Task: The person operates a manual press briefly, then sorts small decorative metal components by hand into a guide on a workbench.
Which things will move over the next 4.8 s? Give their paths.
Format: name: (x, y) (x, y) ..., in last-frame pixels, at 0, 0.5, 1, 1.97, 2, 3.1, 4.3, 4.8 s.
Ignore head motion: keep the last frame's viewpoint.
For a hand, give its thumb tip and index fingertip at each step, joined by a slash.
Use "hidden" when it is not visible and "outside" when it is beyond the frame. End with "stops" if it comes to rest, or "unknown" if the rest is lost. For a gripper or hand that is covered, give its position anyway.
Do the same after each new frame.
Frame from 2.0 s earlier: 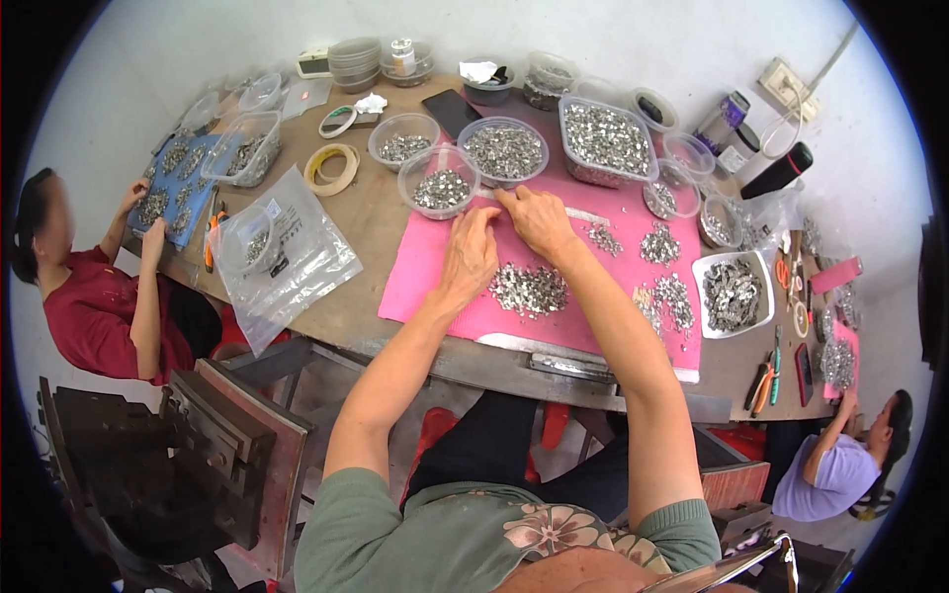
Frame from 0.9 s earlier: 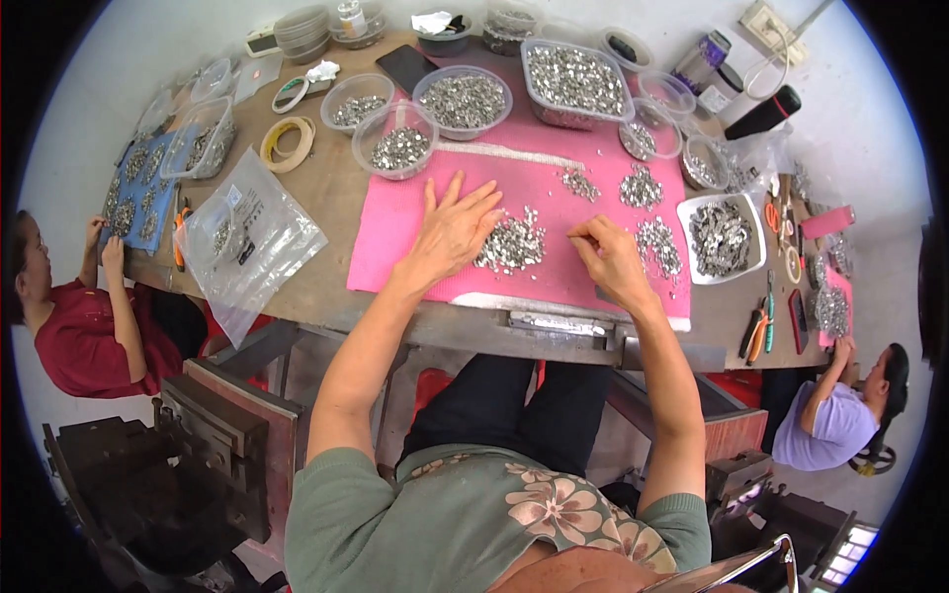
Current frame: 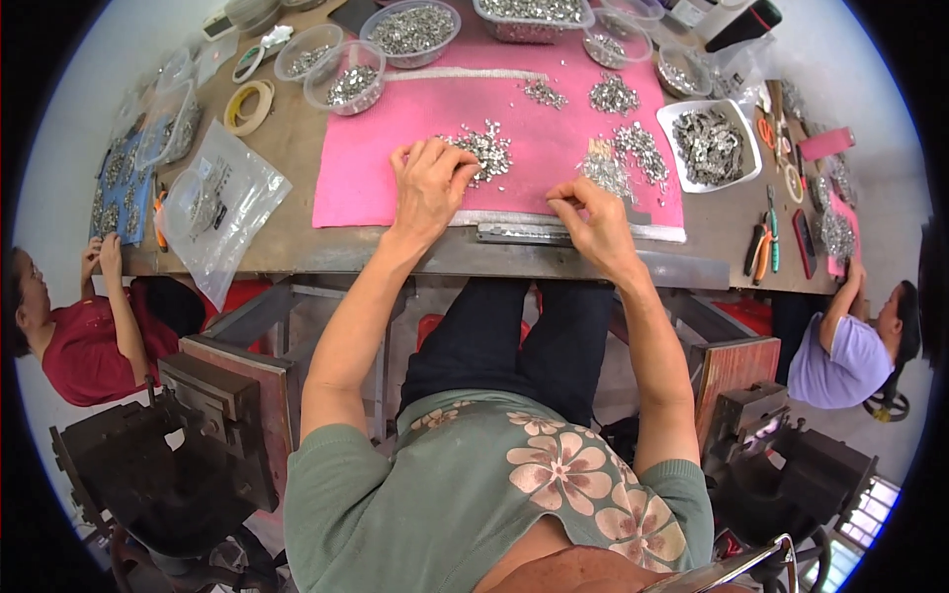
small silver metal piece: (547, 199) (523, 231) hidden hidden hidden hidden hidden hidden
small silver metal piece: hidden hidden (468, 189) (501, 211) (505, 217) (516, 228) hidden hidden
small silver metal piece: hidden hidden hidden (514, 156) (520, 157) (543, 201) (526, 229) hidden
left hand: (474, 169)/(470, 163) (449, 189)/(458, 180) (461, 196)/(463, 187) (487, 212)/(487, 207) (490, 216)/(490, 210) (507, 236)/(508, 228) stops
right hand: (554, 203)/(556, 197) (528, 233)/(531, 227) (529, 239)/(527, 229) (525, 162)/(524, 154) (532, 163)/(530, 156) (550, 205)/(551, 200) (533, 234)/(537, 226) (532, 236)/(533, 229)

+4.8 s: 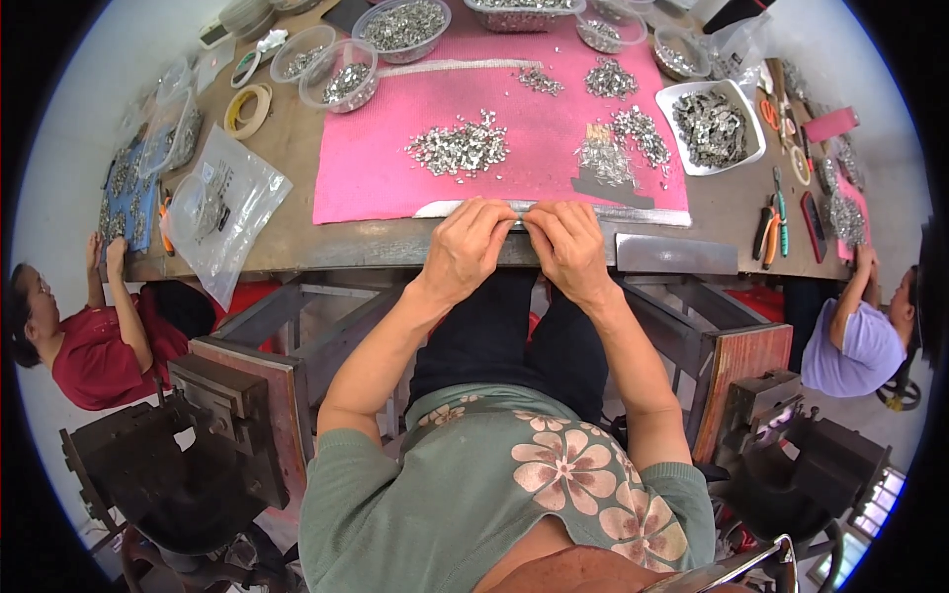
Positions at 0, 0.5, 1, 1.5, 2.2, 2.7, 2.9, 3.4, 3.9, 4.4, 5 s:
small silver metal piece: hidden hidden hidden hidden (541, 185) (537, 216) (537, 217) hidden hidden hidden hidden
left hand: (506, 221)/(508, 211) (507, 224)/(509, 214) (480, 187)/(482, 165) (455, 146)/(455, 141) (482, 190)/(479, 184) (468, 187)/(464, 183) (464, 191)/(461, 186) (515, 214)/(514, 208) (527, 224)/(526, 217) (480, 199)/(479, 187) (459, 135)/(454, 129)
right hand: (532, 223)/(531, 216) (541, 211)/(540, 200) (497, 129)/(488, 118) (492, 126)/(494, 122) (546, 188)/(547, 181) (543, 220)/(547, 213) (544, 220)/(547, 213) (556, 219)/(553, 203) (541, 180)/(535, 171) (479, 147)/(478, 140) (529, 169)/(536, 166)

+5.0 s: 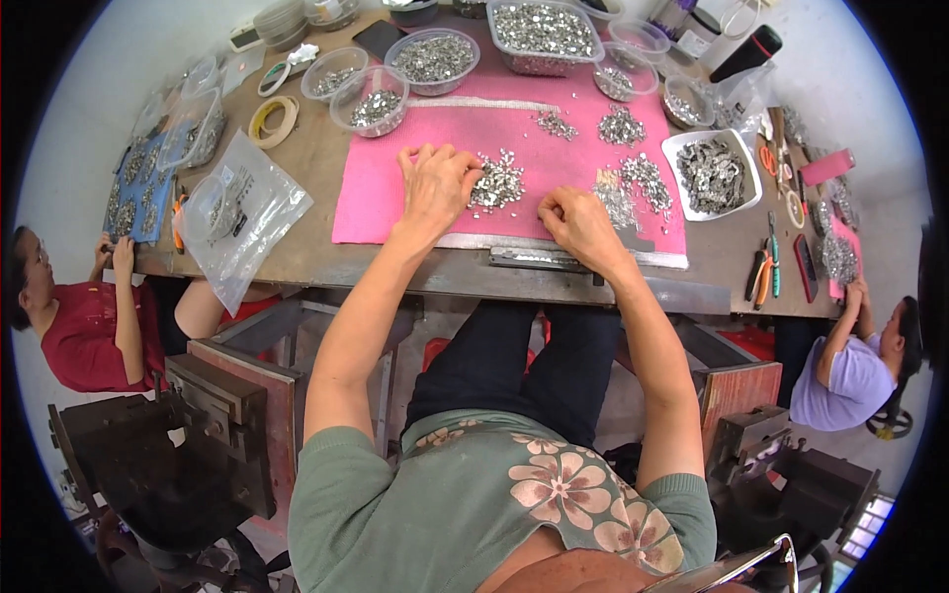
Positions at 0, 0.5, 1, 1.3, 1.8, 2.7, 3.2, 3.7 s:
small silver metal piece: hidden hidden hidden hidden hidden (532, 217) (555, 247) (560, 257)
left hand: (476, 172)/(472, 165) (512, 210)/(510, 208) (545, 260)/(547, 253) (535, 266)/(541, 250) (471, 168)/(472, 161) (526, 218)/(526, 215) (545, 247)/(547, 242) (550, 259)/(554, 250)
right hand: (539, 209)/(546, 207) (540, 214)/(545, 211) (569, 254)/(571, 249) (562, 257)/(567, 252) (564, 263)/(565, 255) (589, 258)/(590, 252) (592, 255)/(595, 246) (582, 259)/(583, 246)

